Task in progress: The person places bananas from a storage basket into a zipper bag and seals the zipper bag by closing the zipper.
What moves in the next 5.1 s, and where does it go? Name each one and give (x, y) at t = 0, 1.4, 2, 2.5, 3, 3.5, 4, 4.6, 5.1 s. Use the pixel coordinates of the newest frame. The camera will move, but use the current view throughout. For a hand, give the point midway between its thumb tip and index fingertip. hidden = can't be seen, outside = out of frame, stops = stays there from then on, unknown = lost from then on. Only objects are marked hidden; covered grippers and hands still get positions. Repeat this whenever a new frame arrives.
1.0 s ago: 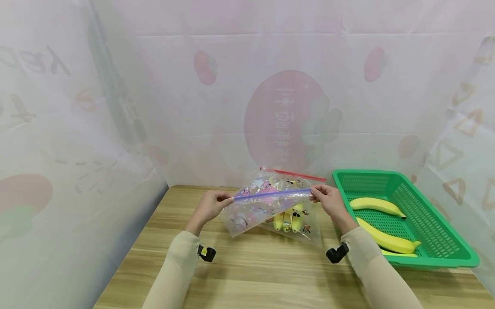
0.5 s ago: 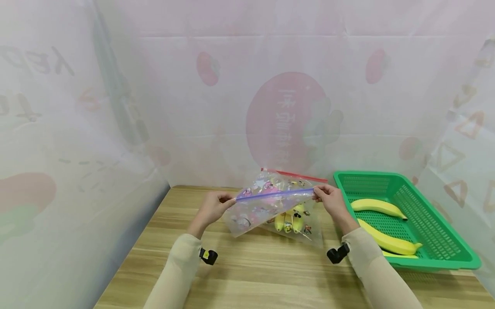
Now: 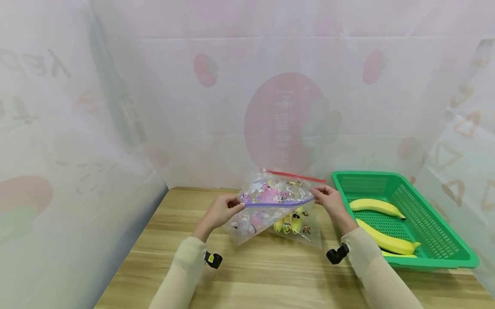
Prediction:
clear bag with purple zipper: (263, 212) (264, 213) (264, 213) (264, 211) (260, 213) (257, 211) (257, 209) (253, 208) (252, 211)
left hand: (238, 206) (247, 214) (247, 215) (253, 222) (266, 225) (277, 229) (276, 228) (275, 217) (276, 213)
right hand: (305, 189) (296, 196) (295, 196) (294, 198) (293, 198) (292, 198) (291, 199) (285, 206) (282, 211)

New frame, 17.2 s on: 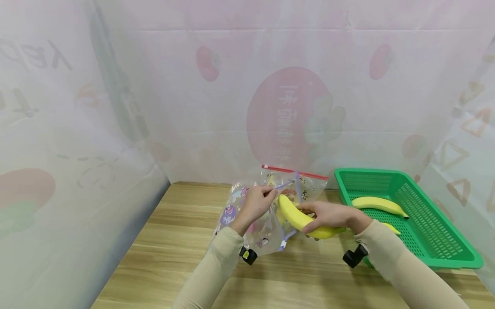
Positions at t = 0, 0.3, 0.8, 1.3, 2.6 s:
large yellow banana: (301, 221) (298, 222) (291, 227) (286, 227) (266, 225)
right hand: (288, 220) (287, 222) (284, 228) (285, 223) (272, 210)

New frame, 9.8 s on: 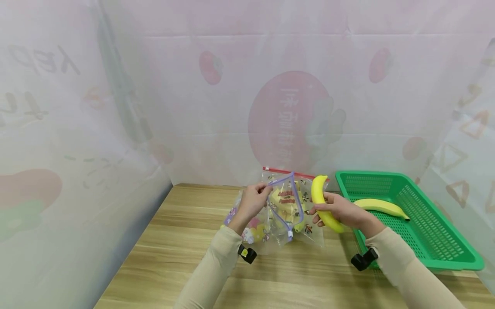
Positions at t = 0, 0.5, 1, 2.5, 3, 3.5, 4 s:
small curved yellow banana: (321, 207) (308, 212) (298, 213) (286, 210) (285, 209) (282, 210) (280, 211)
right hand: (306, 204) (295, 212) (287, 218) (287, 210) (285, 208) (284, 208) (279, 203)

